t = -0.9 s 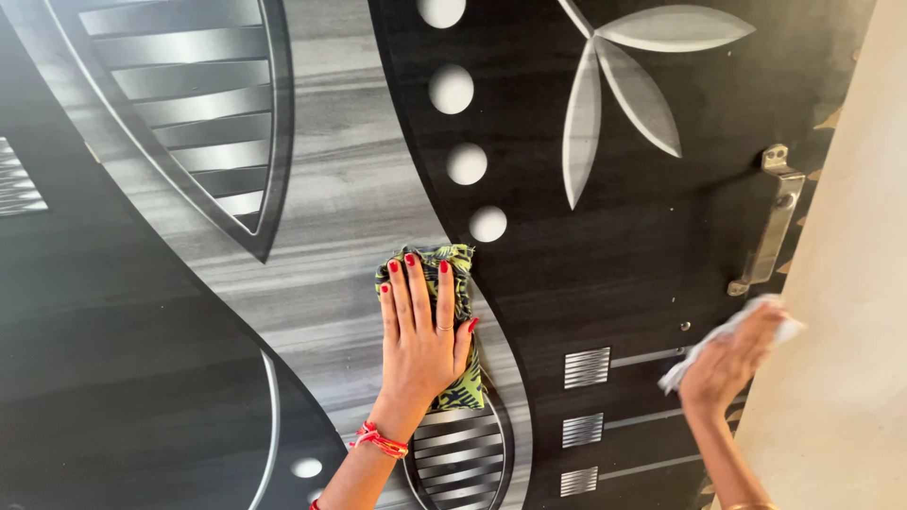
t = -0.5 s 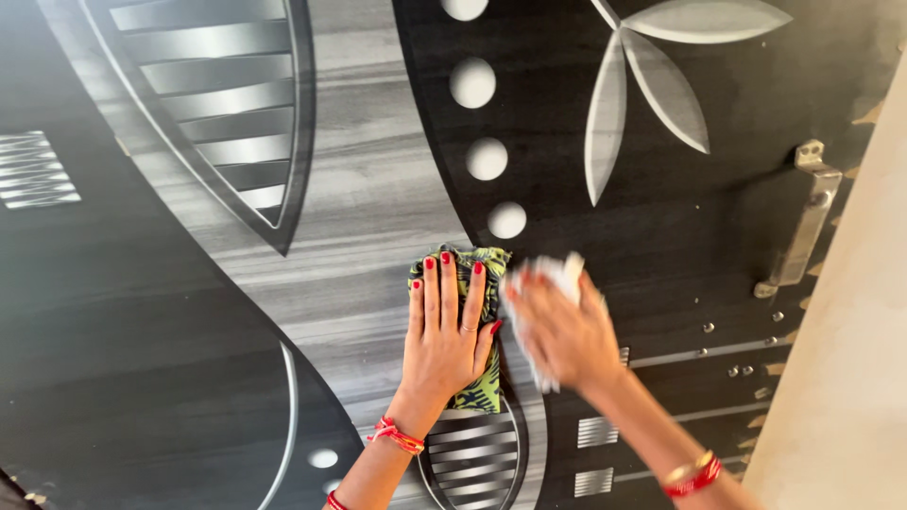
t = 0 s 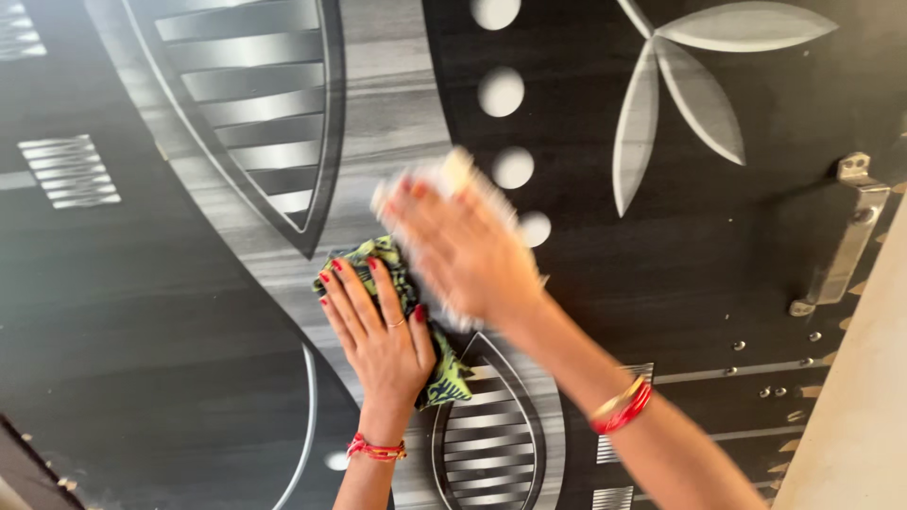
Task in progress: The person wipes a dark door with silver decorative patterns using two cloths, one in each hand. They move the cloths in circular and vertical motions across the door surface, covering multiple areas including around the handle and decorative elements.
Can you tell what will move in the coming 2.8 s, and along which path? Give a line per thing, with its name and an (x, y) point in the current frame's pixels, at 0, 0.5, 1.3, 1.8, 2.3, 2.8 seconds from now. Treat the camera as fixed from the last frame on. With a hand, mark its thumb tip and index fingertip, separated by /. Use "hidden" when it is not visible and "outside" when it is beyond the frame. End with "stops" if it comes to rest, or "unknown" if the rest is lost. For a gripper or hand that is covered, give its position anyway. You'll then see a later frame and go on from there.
green patterned cloth: (390, 315) (390, 399) (211, 236) (89, 250) (194, 401) (331, 292)
white cloth: (453, 234) (476, 368) (530, 145) (161, 190) (238, 344) (395, 252)
left hand: (416, 308)/(373, 264) (415, 394)/(397, 353) (236, 215)/(163, 169) (104, 233)/(25, 185) (202, 375)/(143, 358) (353, 285)/(310, 246)
right hand: (423, 250)/(403, 198) (446, 390)/(417, 359) (494, 143)/(527, 81) (110, 232)/(44, 168) (217, 377)/(163, 351) (360, 286)/(332, 245)

